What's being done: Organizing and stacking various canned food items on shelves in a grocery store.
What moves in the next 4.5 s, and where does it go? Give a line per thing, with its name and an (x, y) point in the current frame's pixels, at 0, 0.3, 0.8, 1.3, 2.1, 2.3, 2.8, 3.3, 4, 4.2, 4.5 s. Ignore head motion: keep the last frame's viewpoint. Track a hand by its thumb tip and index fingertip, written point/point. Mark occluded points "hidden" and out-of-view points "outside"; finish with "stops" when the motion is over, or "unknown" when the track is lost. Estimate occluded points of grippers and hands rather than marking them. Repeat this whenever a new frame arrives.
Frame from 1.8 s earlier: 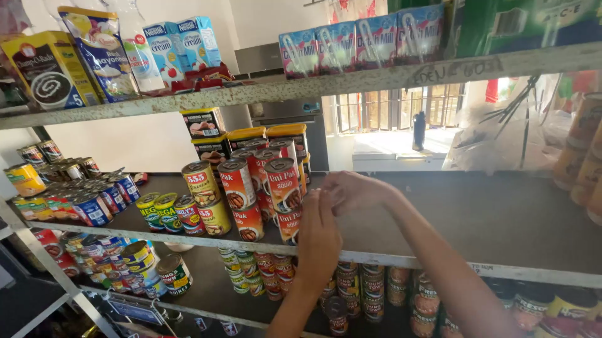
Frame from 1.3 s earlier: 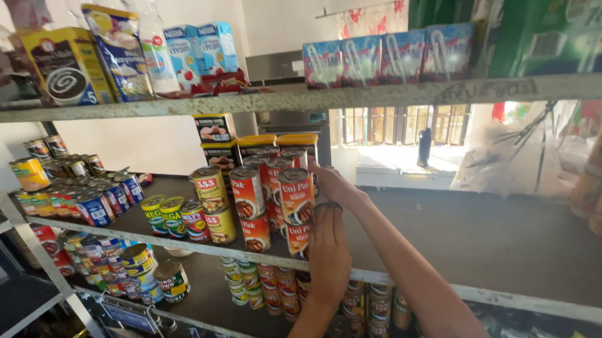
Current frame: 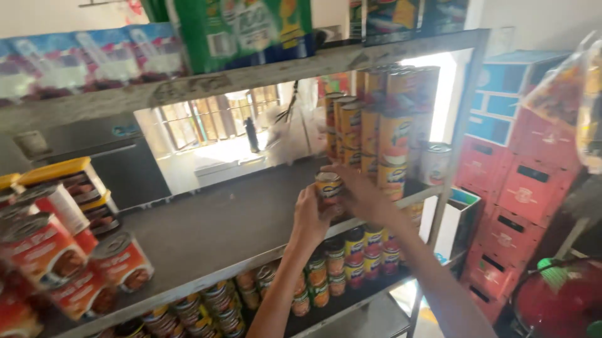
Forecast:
small yellow Argentina can: (328, 191) (335, 184) (329, 184) (322, 153) (327, 152) stops
red Uni Pak squid can: (123, 262) (123, 262) (123, 262) (123, 262) (123, 262) (123, 262) (117, 258) (187, 231) (322, 118) (320, 121) (327, 122)
left hand: (337, 206)/(321, 190) (337, 200)/(324, 185) (330, 202)/(324, 187) (320, 170)/(314, 163) (330, 172)/(326, 168) (322, 165)/(318, 159) (119, 277)/(101, 248) (172, 260)/(155, 240) (330, 136)/(315, 127) (328, 136)/(314, 127) (331, 137)/(322, 122)
right hand: (339, 196)/(326, 168) (343, 197)/(346, 171) (348, 194)/(346, 184) (329, 177)/(327, 168) (336, 186)/(326, 168) (329, 186)/(321, 176) (149, 270)/(145, 237) (179, 255)/(191, 219) (346, 156)/(335, 141) (344, 164)/(337, 134) (342, 169)/(341, 138)

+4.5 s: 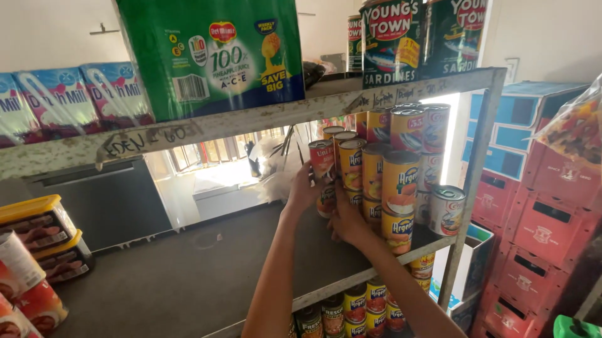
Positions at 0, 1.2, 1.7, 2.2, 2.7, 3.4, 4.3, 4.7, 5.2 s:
red Uni Pak squid can: outside outside outside outside outside outside (216, 247) (294, 264) (288, 269)
red Uni Pak squid can: outside outside outside outside outside outside (122, 290) (273, 216) (280, 216)
left hand: (327, 179)/(318, 161) (328, 184)/(321, 171) (351, 187)/(342, 181) (345, 183)/(344, 175) (347, 182)/(343, 171) (93, 326)/(97, 316) (117, 301)/(91, 280) (277, 215)/(261, 192) (281, 234)/(273, 213)
right hand: (337, 214)/(337, 179) (332, 212)/(333, 182) (329, 214)/(338, 203) (336, 218)/(347, 200) (334, 218)/(346, 198) (140, 319)/(137, 304) (207, 272)/(223, 241) (297, 281)/(310, 246) (292, 245)/(286, 229)

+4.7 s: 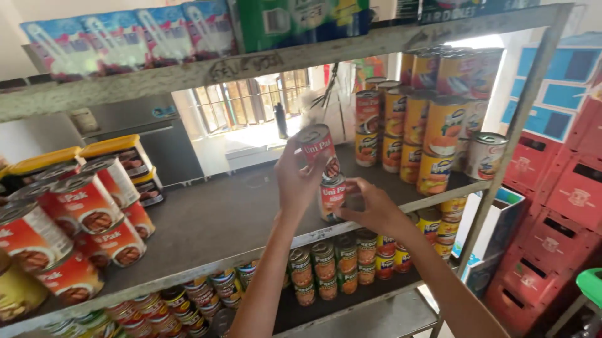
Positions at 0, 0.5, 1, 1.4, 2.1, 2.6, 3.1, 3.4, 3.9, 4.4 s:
red Uni Pak squid can: (333, 199) (330, 201) (332, 201) (333, 197) (370, 167) (375, 160) (372, 160) (374, 161) (372, 158) hidden
red Uni Pak squid can: (319, 153) (325, 154) (326, 155) (327, 154) (369, 130) (375, 123) (375, 122) (376, 124) (371, 114) (371, 114)
left hand: (325, 149)/(310, 131) (326, 168)/(317, 152) (327, 183)/(325, 170) (330, 183)/(326, 177) (368, 156)/(364, 149) (373, 149)/(366, 145) (373, 147)/(364, 140) (374, 149)/(365, 138) (351, 176)/(349, 172) (63, 266)/(51, 256)
right hand: (338, 210)/(347, 184) (334, 179)/(328, 168) (335, 180)/(329, 171) (328, 211)/(339, 195) (365, 175)/(375, 162) (373, 166)/(384, 155) (373, 163)/(378, 164) (378, 164)/(381, 164) (352, 180)/(354, 174) (135, 251)/(132, 242)

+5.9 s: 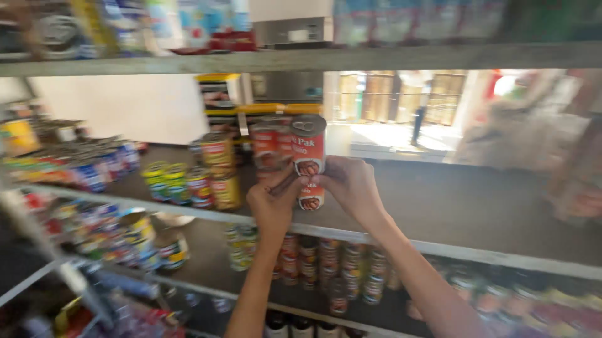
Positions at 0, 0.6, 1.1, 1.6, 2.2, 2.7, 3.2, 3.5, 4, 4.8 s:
stack of two red Uni Pak squid cans: (309, 162) (598, 190) outside outside outside outside outside stops
stack of two red Uni Pak squid cans: (303, 169) (303, 169) (303, 169) (303, 169) (303, 169) (303, 169) (303, 169) (303, 169) (298, 156) (295, 157)
left hand: (303, 179)/(294, 165) (593, 199)/(570, 187) outside/(585, 181) outside outside outside (597, 213)/(584, 200) (419, 200)/(417, 198) (279, 171)/(275, 162) (281, 167)/(283, 162)
right hand: (315, 179)/(318, 169) (600, 203)/outside outside outside outside outside (599, 234)/outside (435, 216)/(436, 217) (290, 170)/(299, 156) (284, 167)/(301, 164)

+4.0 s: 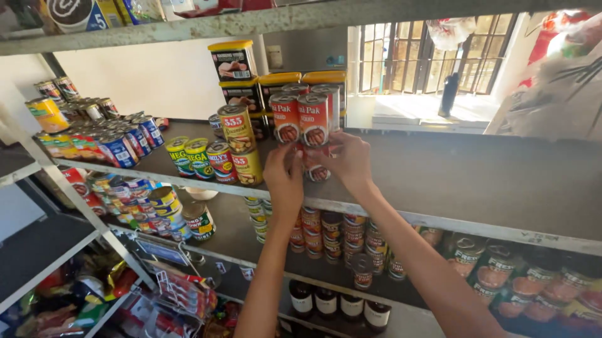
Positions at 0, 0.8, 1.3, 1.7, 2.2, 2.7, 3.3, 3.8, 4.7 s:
stack of two red Uni Pak squid cans: (316, 137) (313, 138) (374, 148) (551, 157) outside outside outside outside outside
left hand: (297, 153)/(293, 144) (299, 149)/(300, 144) (352, 158)/(347, 148) (523, 167)/(530, 153) outside outside outside outside outside
right hand: (309, 152)/(317, 137) (302, 149)/(320, 145) (367, 161)/(375, 151) (545, 174)/(560, 167) outside outside outside outside outside

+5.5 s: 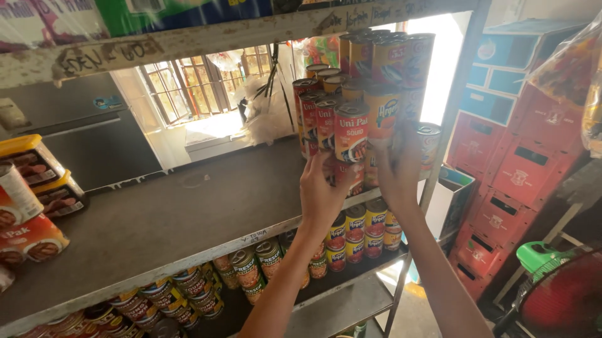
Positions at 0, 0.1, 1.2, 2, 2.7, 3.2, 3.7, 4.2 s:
stack of two red Uni Pak squid cans: (23, 216) (23, 216) (7, 207) (2, 207) (4, 212) (144, 189) (276, 168) (277, 167)
left hand: (355, 168)/(336, 153) (342, 171)/(326, 159) (1, 253)/outside (23, 249)/outside (10, 250)/outside (135, 198)/(137, 185) (271, 179)/(271, 164) (273, 178)/(272, 164)
right hand: (379, 144)/(397, 121) (386, 153)/(406, 130) (19, 217)/(46, 199) (5, 227)/(28, 213) outside/(34, 217) (141, 205)/(170, 194) (277, 179)/(276, 162) (289, 172)/(287, 153)

